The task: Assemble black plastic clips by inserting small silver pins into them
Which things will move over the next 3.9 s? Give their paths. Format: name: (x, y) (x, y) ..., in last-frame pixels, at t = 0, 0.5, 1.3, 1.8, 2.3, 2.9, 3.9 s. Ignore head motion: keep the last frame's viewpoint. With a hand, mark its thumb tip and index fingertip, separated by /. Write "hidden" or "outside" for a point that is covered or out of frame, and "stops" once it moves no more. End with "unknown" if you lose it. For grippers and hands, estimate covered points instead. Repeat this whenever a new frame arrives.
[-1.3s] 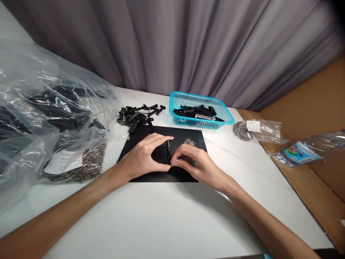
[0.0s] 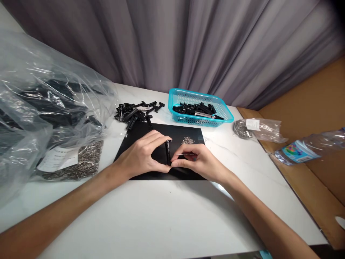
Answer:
black plastic clip: (168, 153) (169, 154) (168, 154) (168, 156) (168, 153) (167, 154) (171, 159)
left hand: (168, 160)/(173, 143) (169, 162)/(174, 143) (170, 162)/(175, 143) (170, 165)/(175, 145) (168, 162)/(174, 143) (167, 161)/(175, 144) (170, 167)/(176, 151)
right hand: (171, 166)/(173, 165) (173, 167)/(173, 170) (178, 161)/(175, 166) (179, 164)/(173, 172) (173, 167)/(172, 169) (173, 169)/(172, 168) (170, 176)/(174, 174)

